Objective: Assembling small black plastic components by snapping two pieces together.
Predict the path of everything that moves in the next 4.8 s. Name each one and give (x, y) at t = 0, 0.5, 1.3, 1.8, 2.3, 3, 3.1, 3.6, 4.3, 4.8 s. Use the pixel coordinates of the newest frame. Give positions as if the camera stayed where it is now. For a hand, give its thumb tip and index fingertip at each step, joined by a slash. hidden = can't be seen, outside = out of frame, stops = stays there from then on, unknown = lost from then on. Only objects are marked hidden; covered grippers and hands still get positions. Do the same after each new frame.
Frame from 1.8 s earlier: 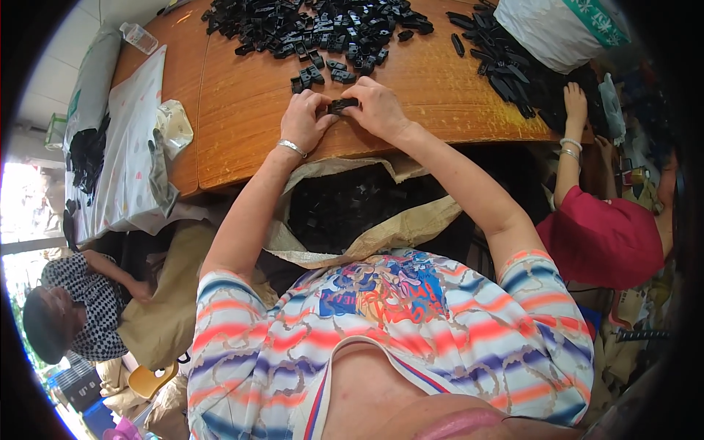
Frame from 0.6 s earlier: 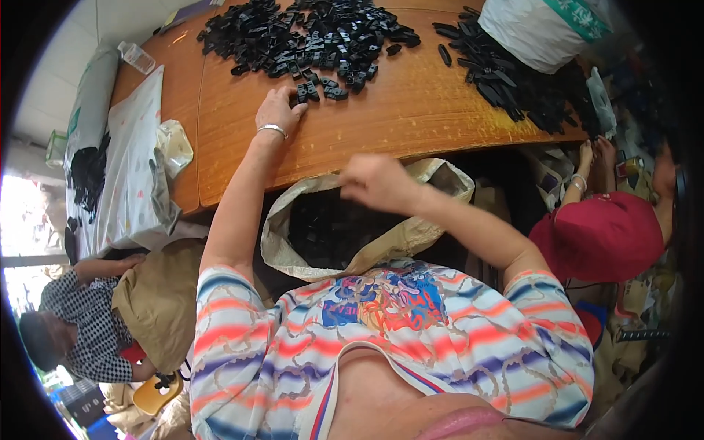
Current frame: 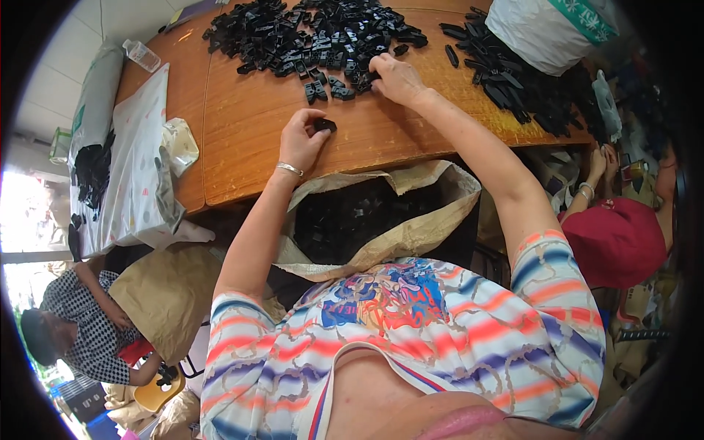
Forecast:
black plastic clip frame: (323, 125) (327, 127) (325, 129) (327, 149) hidden hidden hidden hidden hidden hidden
black plastic clip insert: (373, 77) (363, 120) (336, 125) (339, 144) hidden hidden hidden hidden hidden hidden
black plastic clip frame: (310, 93) (310, 93) (310, 93) (310, 93) (313, 104) (319, 123) (318, 122) (322, 124) hidden hidden
black plastic clip frame: (320, 91) (320, 91) (320, 91) (320, 91) (320, 91) (320, 91) (320, 91) (320, 91) (319, 97) (325, 122)
left hand: (329, 130)/(322, 117) (321, 138)/(316, 123) (326, 135)/(320, 127) (317, 119)/(314, 118) (307, 100)/(309, 97) (317, 130)/(312, 115) (317, 129)/(313, 114) (315, 121)/(308, 120) (315, 101)/(315, 90) (329, 133)/(321, 121)
right hand: (375, 78)/(371, 67) (365, 115)/(366, 110) (337, 131)/(336, 121) (339, 152)/(339, 140) (360, 134)/(359, 128) (339, 115)/(341, 105) (329, 121)/(330, 110) (326, 130)/(327, 119) (353, 149)/(354, 144) (347, 79)/(356, 71)

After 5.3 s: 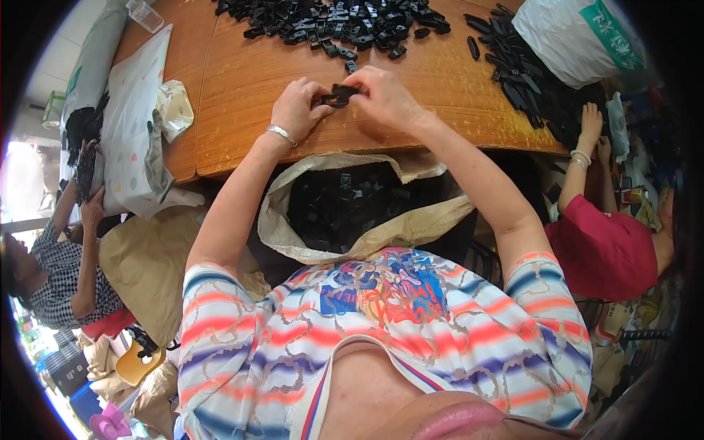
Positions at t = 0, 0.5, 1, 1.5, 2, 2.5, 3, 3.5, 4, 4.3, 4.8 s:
black plastic clip frame: (331, 100) (330, 101) (336, 119) hidden hidden hidden hidden hidden hidden hidden hidden
black plastic clip insert: (345, 90) (341, 99) (349, 116) hidden hidden hidden hidden hidden hidden hidden hidden
black plastic clip frame: (351, 67) (351, 67) (351, 67) (346, 78) (345, 94) (347, 95) (346, 97) (334, 94) (337, 97) (346, 97) hidden
black plastic clip insert: hidden hidden hidden hidden hidden (385, 76) (393, 83) (348, 91) (354, 90) (357, 93) hidden
left hand: (329, 108)/(323, 94) (331, 109)/(325, 98) (328, 92)/(325, 87) (341, 83)/(344, 71) (340, 104)/(333, 91) (338, 101)/(333, 83) (338, 101)/(334, 84) (340, 100)/(335, 86) (341, 100)/(335, 88) (343, 91)/(335, 91) (319, 65)/(327, 50)
right hand: (352, 93)/(348, 84) (346, 100)/(340, 95) (348, 126)/(347, 113) (356, 91)/(356, 89) (365, 45)/(367, 41) (389, 83)/(390, 72) (400, 86)/(399, 76) (350, 96)/(348, 85) (358, 92)/(354, 82) (354, 101)/(352, 90) (358, 190)/(353, 174)

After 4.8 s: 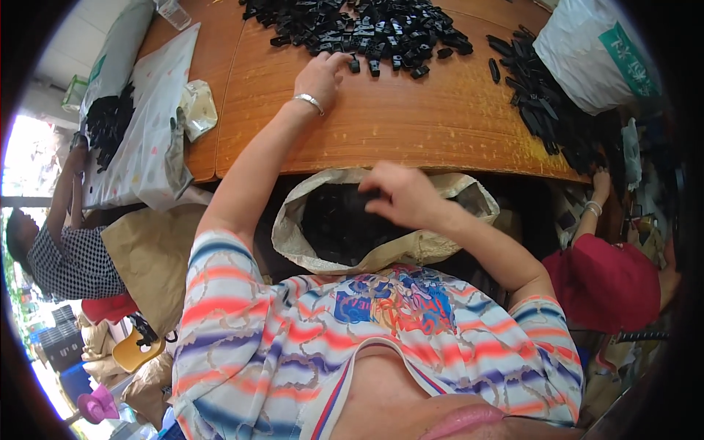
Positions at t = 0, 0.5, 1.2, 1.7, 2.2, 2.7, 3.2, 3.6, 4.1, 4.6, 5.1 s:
black plastic clip frame: (354, 66) (364, 75) (354, 98) (351, 98) (358, 94) hidden hidden hidden hidden hidden hidden
black plastic clip insert: (374, 67) (374, 67) (380, 99) (363, 94) (365, 93) hidden hidden hidden hidden hidden hidden
black plastic clip frame: hidden hidden (340, 57) (340, 57) (340, 57) (338, 58) (360, 80) (356, 98) (352, 96) (356, 99) hidden
black plastic clip insert: hidden hidden hidden hidden hidden hidden (412, 63) (395, 94) (366, 93) (363, 99) hidden
left hand: (342, 78)/(350, 63) (350, 74)/(352, 69) (352, 102)/(356, 86) (348, 105)/(343, 93) (353, 90)/(344, 89) (337, 67)/(329, 47) (355, 89)/(352, 81) (353, 107)/(349, 90) (351, 104)/(345, 92) (354, 97)/(345, 97) (319, 61)/(309, 30)
right hand: (372, 204)/(368, 187) (383, 77)/(384, 74) (384, 96)/(383, 86) (368, 97)/(370, 90) (366, 96)/(367, 85) (369, 199)/(369, 182) (421, 74)/(416, 70) (394, 96)/(395, 84) (366, 98)/(367, 89) (361, 106)/(360, 96) (377, 231)/(374, 215)

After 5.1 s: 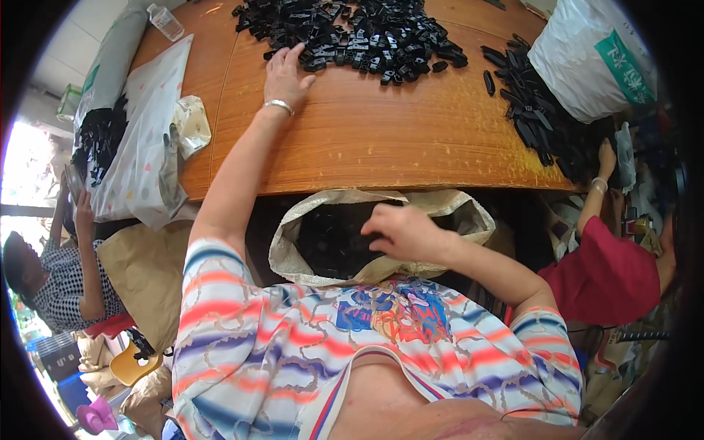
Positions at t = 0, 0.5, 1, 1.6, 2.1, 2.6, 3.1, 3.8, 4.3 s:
black plastic clip frame: hidden (341, 76) (330, 104) (325, 111) (342, 127) (337, 131) (353, 139) stops
black plastic clip insert: hidden hidden hidden (386, 70) (409, 102) (402, 112) (395, 129) (364, 139) (362, 139)
left hand: (312, 75)/(302, 44) (344, 81)/(346, 64) (335, 106)/(335, 83) (335, 113)/(330, 96) (344, 129)/(344, 113) (343, 135)/(333, 127) (343, 134)/(356, 120) (344, 151)/(343, 137) (350, 149)/(344, 139)
right hand: (373, 250)/(369, 234) (392, 103)/(388, 99) (347, 70)/(350, 58) (386, 73)/(384, 60) (411, 89)/(405, 82) (395, 123)/(411, 111) (396, 134)/(401, 123) (365, 145)/(367, 133) (364, 142)/(362, 133)

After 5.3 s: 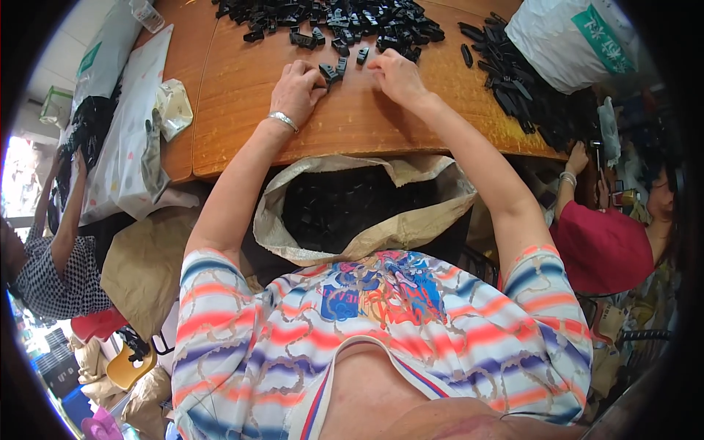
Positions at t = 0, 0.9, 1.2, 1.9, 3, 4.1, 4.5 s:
black plastic clip frame: (323, 84) (340, 103) (335, 102) (342, 104) hidden hidden hidden
black plastic clip insert: (362, 55) (373, 84) (349, 95) (350, 101) hidden hidden hidden
black plastic clip frame: (329, 73) (329, 73) (329, 73) (329, 73) (325, 87) (325, 94) (324, 97)
black plastic clip insert: hidden hidden hidden hidden (393, 55) (339, 90) (336, 92)
left hand: (321, 87)/(321, 81) (338, 109)/(339, 87) (326, 105)/(327, 89) (337, 101)/(329, 100) (328, 85)/(316, 86) (323, 103)/(318, 87) (323, 103)/(319, 90)
right hand: (376, 70)/(370, 65) (374, 87)/(377, 79) (352, 100)/(351, 90) (347, 108)/(346, 99) (398, 56)/(400, 52) (337, 94)/(337, 84) (336, 97)/(333, 87)

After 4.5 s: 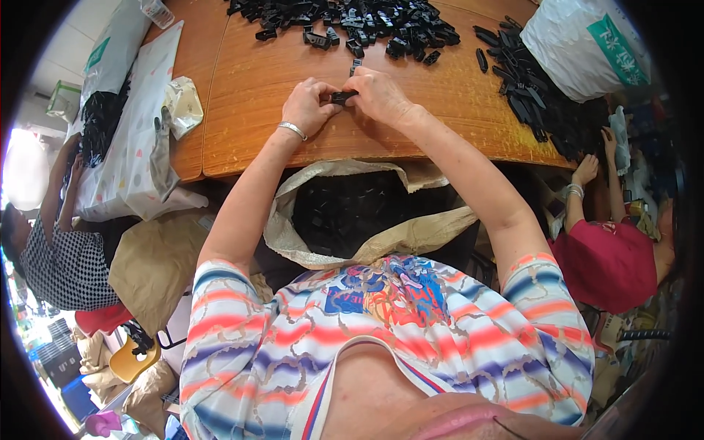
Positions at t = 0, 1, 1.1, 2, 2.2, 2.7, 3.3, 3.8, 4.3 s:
black plastic clip frame: (355, 67) (355, 67) (358, 74) (379, 101) (378, 100) (376, 103) (365, 102) (368, 100) (375, 119)
black plastic clip insert: hidden hidden hidden (404, 86) (404, 86) (403, 99) (375, 101) (378, 101) (384, 120)
left hand: (335, 105)/(332, 92) (343, 75)/(360, 64) (343, 76)/(356, 67) (364, 111)/(368, 91) (364, 111)/(370, 91) (364, 111)/(365, 94) (366, 110)/(363, 96) (366, 105)/(361, 98) (366, 97)/(361, 95)
right hand: (349, 100)/(346, 89) (379, 105)/(378, 101) (399, 68)/(397, 64) (415, 71)/(410, 72) (416, 76)/(405, 67) (413, 90)/(395, 87) (379, 105)/(380, 94) (381, 104)/(382, 96) (384, 126)/(388, 118)

